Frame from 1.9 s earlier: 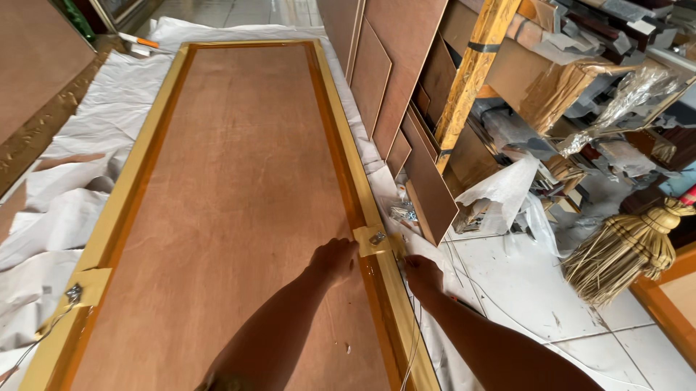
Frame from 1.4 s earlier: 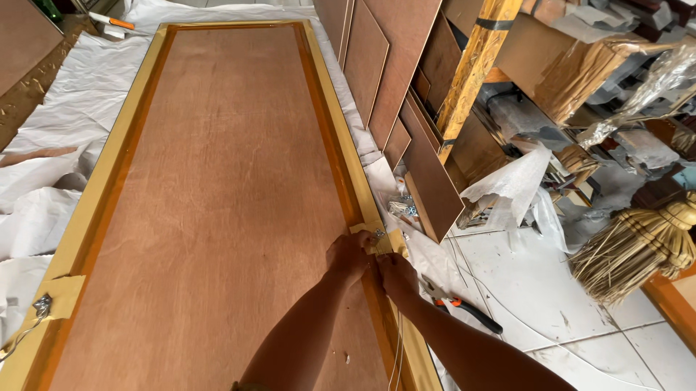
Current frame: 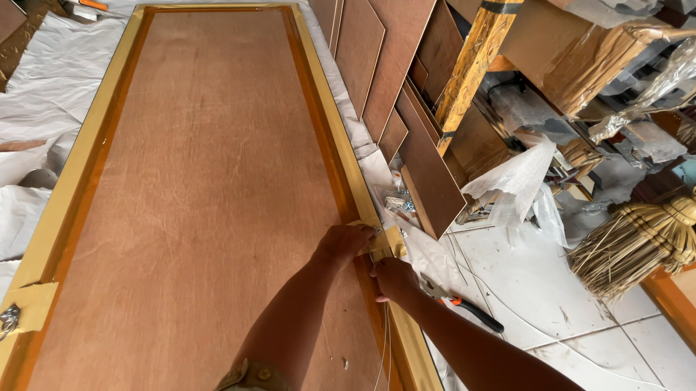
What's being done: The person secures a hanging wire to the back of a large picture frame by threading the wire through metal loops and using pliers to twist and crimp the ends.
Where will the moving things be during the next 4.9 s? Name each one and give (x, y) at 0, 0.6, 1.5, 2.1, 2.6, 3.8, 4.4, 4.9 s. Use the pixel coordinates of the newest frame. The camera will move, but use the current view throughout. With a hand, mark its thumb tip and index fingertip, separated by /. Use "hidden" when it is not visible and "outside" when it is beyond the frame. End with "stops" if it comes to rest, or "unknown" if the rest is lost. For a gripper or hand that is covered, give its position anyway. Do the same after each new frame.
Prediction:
silver hanging wire: (386, 331) (385, 327) (387, 322) (391, 326) (392, 325) (391, 324) (381, 323) (370, 255)
pliers with black and orange handles: (455, 301) (447, 301) (412, 241) (404, 246) (396, 250) (403, 264) (438, 279) (454, 286)
left hand: (367, 240)/(372, 234) (379, 255)/(372, 262) (380, 252)/(370, 255) (384, 255)/(375, 257) (385, 253)/(377, 257) (380, 254)/(374, 260) (368, 248)/(367, 251) (362, 251)/(363, 246)
right hand: (379, 262)/(375, 266) (448, 333)/(467, 305) (404, 264)/(414, 261) (407, 259)/(414, 254) (394, 262)/(413, 260) (392, 239)/(406, 256) (420, 266)/(437, 282) (398, 242)/(411, 243)

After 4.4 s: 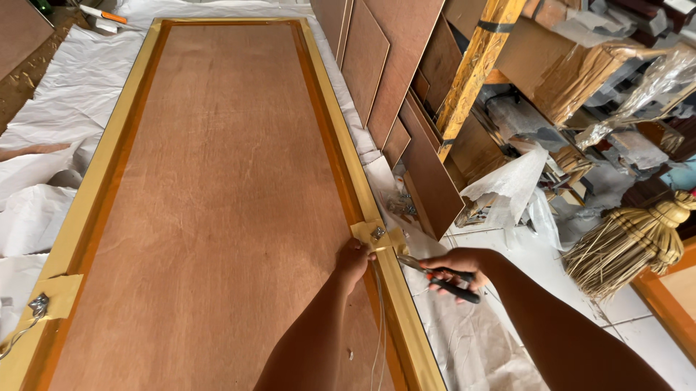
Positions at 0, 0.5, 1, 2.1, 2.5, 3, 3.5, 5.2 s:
silver hanging wire: (381, 320) (370, 255) (373, 254) (368, 328) (359, 331) (367, 342) (337, 369) (373, 299)
pliers with black and orange handles: (435, 276) (450, 286) stops
left hand: (369, 248)/(368, 252) (363, 252)/(364, 247) (368, 244)/(368, 251) (379, 247)/(374, 254) (383, 280)/(378, 277) (383, 284)/(380, 288) (296, 335)/(297, 330) unknown
right hand: (418, 265)/(434, 280) (398, 243)/(410, 244) (389, 247)/(398, 247) (376, 265)/(374, 269) (379, 245)/(378, 255) (377, 232)/(374, 230) (359, 298)/(359, 310) (365, 231)/(376, 232)

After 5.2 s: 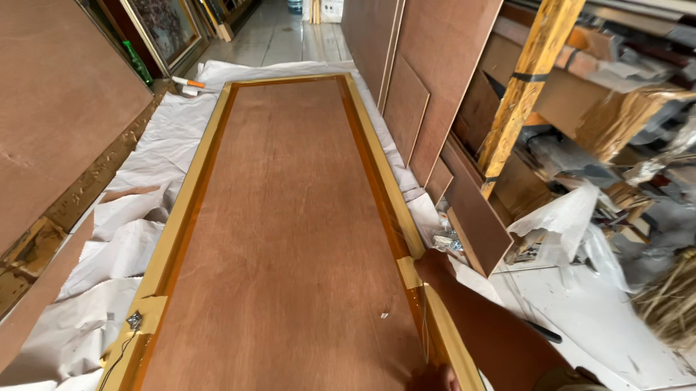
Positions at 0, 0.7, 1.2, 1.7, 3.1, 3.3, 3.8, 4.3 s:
silver hanging wire: (424, 331) (428, 347) (422, 338) (420, 331) outside outside outside outside
right hand: (414, 261)/(424, 263) (420, 286)/(425, 289) (422, 313)/(426, 318) (417, 278)/(425, 289) outside outside outside outside

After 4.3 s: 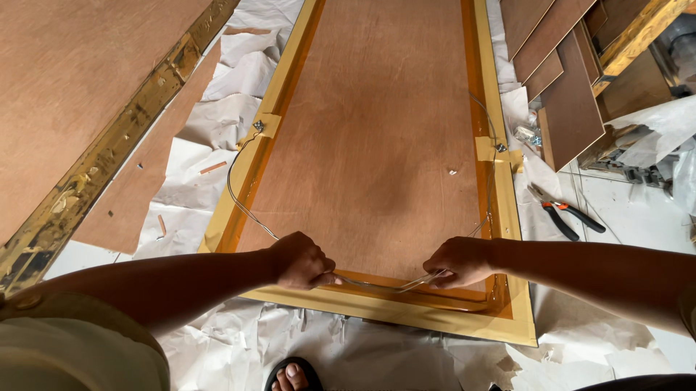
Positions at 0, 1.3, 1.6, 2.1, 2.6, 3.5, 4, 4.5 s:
silver hanging wire: (364, 286) (381, 282) (381, 282) (381, 282) (381, 282) (474, 228) (369, 258) (369, 258)
left hand: (332, 279)/(318, 275) (350, 156)/(350, 132) (331, 138)/(333, 113) (308, 158)/(291, 128) (324, 181)/(290, 162) (440, 179)/(429, 156) (394, 180)/(381, 157) (382, 198)/(371, 187)
right hand: (437, 279)/(446, 279) (460, 151)/(470, 158) (452, 144)/(455, 149) (421, 150)/(416, 152) (380, 181)/(374, 174) (496, 134)/(501, 134) (491, 153)/(496, 169) (472, 144)/(477, 159)

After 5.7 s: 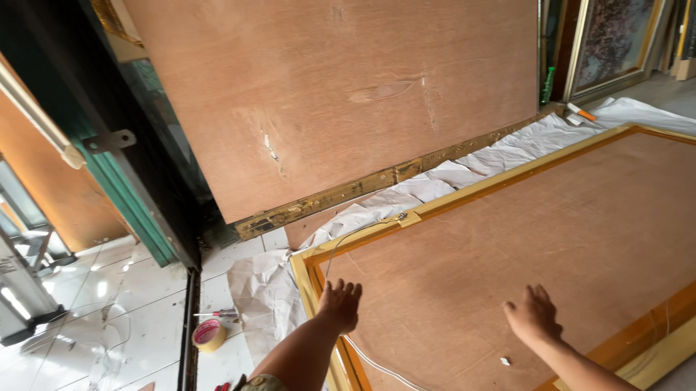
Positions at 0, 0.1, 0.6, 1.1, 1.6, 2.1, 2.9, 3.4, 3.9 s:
silver hanging wire: (364, 356) (364, 356) (364, 356) (424, 373) (377, 344) (401, 362) (370, 349) (366, 349) (342, 334)
left hand: (354, 312)/(359, 283) (361, 317)/(367, 286) (404, 309)/(412, 275) (467, 381)/(452, 376) outside (399, 377)/(388, 358) (368, 358)/(359, 358) (353, 330)/(344, 317) (337, 329)/(323, 337)
right hand: (509, 302)/(529, 286) (487, 312)/(502, 291) (513, 330)/(510, 307) outside (638, 360)/(632, 351) (619, 318)/(609, 309) (494, 354)/(501, 329) (475, 351)/(493, 329) (477, 328)/(504, 317)

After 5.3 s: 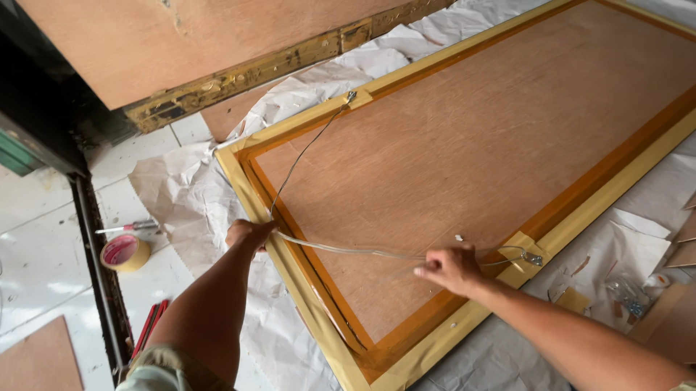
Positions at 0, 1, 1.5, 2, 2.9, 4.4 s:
silver hanging wire: (288, 238) (292, 241) (292, 241) (300, 241) (311, 244) (312, 245)
left hand: (280, 226)/(262, 237) (281, 226)/(267, 240) (283, 226)/(268, 241) (295, 220)/(261, 215) (493, 274)/(499, 256) (506, 270)/(497, 266)
right hand: (417, 270)/(436, 271) (428, 269)/(441, 270) (421, 264)/(438, 266) (427, 269)/(438, 275) (539, 270)/(538, 262) (527, 269)/(530, 250)

